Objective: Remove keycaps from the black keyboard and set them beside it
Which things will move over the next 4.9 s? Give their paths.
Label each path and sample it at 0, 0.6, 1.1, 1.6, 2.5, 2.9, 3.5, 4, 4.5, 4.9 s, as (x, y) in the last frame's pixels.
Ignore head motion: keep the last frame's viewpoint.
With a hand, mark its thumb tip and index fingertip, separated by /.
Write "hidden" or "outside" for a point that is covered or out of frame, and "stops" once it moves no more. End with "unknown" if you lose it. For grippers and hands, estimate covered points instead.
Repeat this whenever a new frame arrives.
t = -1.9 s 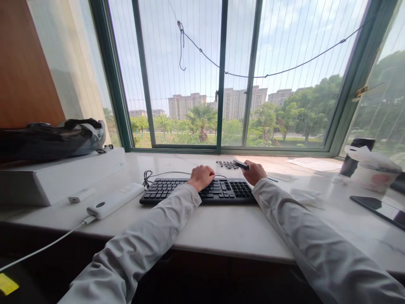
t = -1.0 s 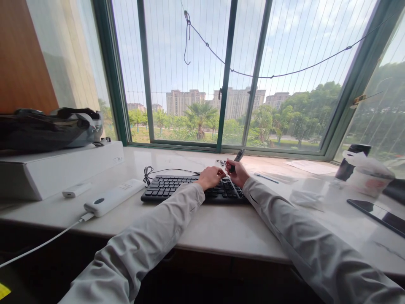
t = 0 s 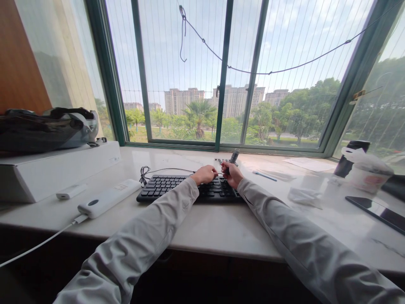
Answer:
black-handled prying tool: (232, 161) (232, 159) (229, 161) (233, 160) (224, 169) (227, 167) (230, 165) (228, 165) stops
left hand: (218, 176)/(217, 176) (222, 180)/(219, 178) (222, 181)/(220, 180) (220, 169)/(217, 169) (217, 167)/(219, 164) (220, 163)/(220, 161) (220, 165)/(220, 161) (220, 167)/(221, 163) stops
right hand: (221, 161)/(223, 164) (221, 157)/(228, 168) (217, 164)/(226, 170) (222, 160)/(229, 168) (225, 172)/(221, 167) (223, 168)/(222, 163) stops

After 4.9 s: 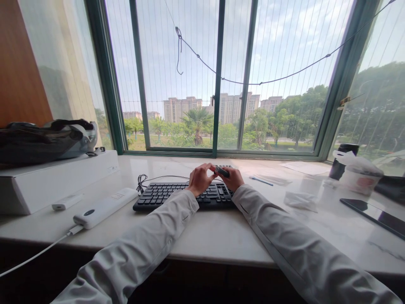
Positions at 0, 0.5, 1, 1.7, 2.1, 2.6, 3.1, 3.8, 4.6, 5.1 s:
black-handled prying tool: (223, 172) (223, 173) (225, 173) (223, 172) (222, 174) (221, 175) (220, 176) (221, 171) (222, 180) (220, 181)
right hand: (217, 173)/(218, 174) (218, 174)/(218, 175) (219, 172)/(219, 175) (218, 172)/(219, 172) (219, 175)/(217, 172) (219, 176)/(216, 173) (218, 177)/(216, 174) (221, 173)/(220, 174) (227, 183)/(226, 177) (225, 183)/(222, 177)

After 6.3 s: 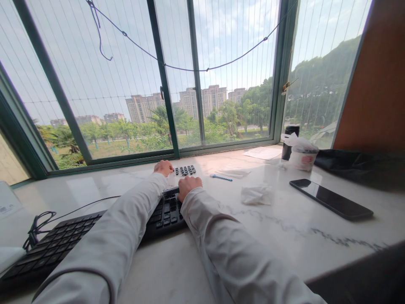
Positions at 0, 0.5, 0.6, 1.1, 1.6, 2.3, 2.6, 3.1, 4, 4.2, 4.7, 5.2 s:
black-handled prying tool: (172, 191) (174, 185) (172, 184) (181, 170) (170, 175) (180, 175) (179, 175) (178, 175) (168, 176) stops
left hand: (173, 171)/(172, 171) (168, 167)/(166, 167) (164, 170)/(162, 170) (160, 198)/(160, 197) (164, 202)/(164, 203) (161, 199)/(160, 200) (161, 200)/(160, 201) (161, 203)/(162, 203) (164, 205)/(164, 205) stops
right hand: (179, 194)/(179, 186) (181, 187)/(182, 182) (181, 184)/(181, 182) (167, 170)/(171, 177) (156, 176)/(162, 182) (167, 172)/(169, 179) (167, 173)/(169, 180) (165, 174)/(168, 183) (153, 179)/(167, 190) (154, 182)/(168, 191) (154, 183)/(168, 191) (154, 185)/(169, 190)

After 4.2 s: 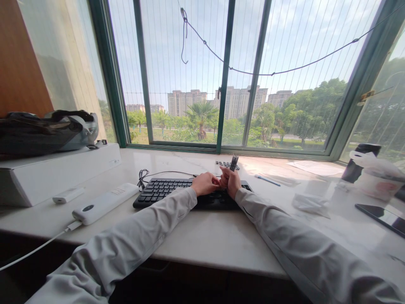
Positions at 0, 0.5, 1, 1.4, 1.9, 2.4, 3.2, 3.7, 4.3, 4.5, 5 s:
black-handled prying tool: (233, 165) (233, 165) (233, 165) (233, 165) (236, 165) (236, 164) (251, 160) (230, 164) stops
black keycap: hidden hidden hidden hidden hidden hidden (225, 182) (217, 170) stops
left hand: (223, 188)/(219, 188) (223, 188)/(219, 188) (224, 188)/(220, 189) (223, 188)/(220, 188) (225, 188)/(220, 187) (224, 187)/(220, 188) (225, 181)/(222, 183) (217, 166)/(215, 169) (222, 175)/(220, 164) stops
right hand: (220, 167)/(230, 177) (220, 168)/(230, 177) (220, 170)/(230, 176) (219, 171)/(230, 177) (222, 168)/(233, 177) (222, 168)/(232, 176) (235, 157)/(243, 170) (220, 166)/(223, 172) (220, 172)/(221, 173) (220, 172)/(221, 174) (221, 167)/(220, 172)

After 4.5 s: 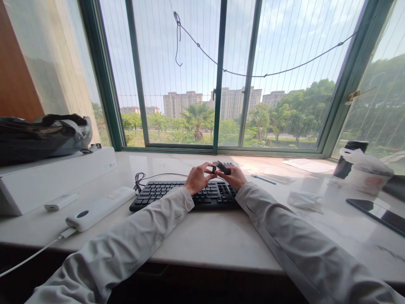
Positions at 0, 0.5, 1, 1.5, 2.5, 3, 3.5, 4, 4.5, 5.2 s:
black-handled prying tool: (223, 168) (226, 166) (225, 167) (232, 175) (230, 176) (229, 177) (230, 175) (232, 170) (243, 160) (236, 168)
left hand: (218, 176)/(216, 167) (218, 175)/(217, 166) (218, 174)/(215, 166) (209, 174)/(209, 173) (217, 168)/(215, 168) (217, 167)/(215, 167) (211, 155)/(208, 155) (204, 172)/(203, 173) (227, 204)/(226, 192) (224, 194)/(223, 191)
right hand: (216, 173)/(218, 175) (217, 168)/(217, 172) (220, 169)/(220, 173) (237, 179)/(239, 176) unknown

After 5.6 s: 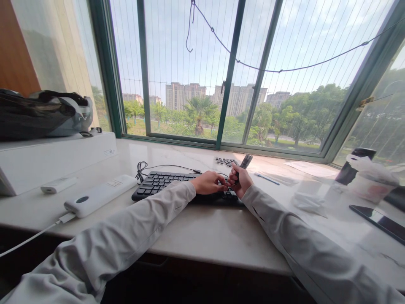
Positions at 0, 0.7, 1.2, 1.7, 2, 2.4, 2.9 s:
black-handled prying tool: (244, 164) (241, 164) (239, 173) (248, 159) (230, 171) (226, 173) (238, 173)
left hand: (228, 190)/(227, 188) (228, 192)/(226, 191) (230, 193)/(225, 193) (228, 179)/(225, 180) (224, 174)/(224, 173) (223, 180)/(220, 176) (218, 175)/(216, 172)
right hand: (231, 162)/(235, 173) (228, 163)/(235, 177) (224, 176)/(231, 186) (233, 159)/(240, 171) (223, 172)/(229, 178) (221, 176)/(227, 183) (243, 180)/(244, 177)

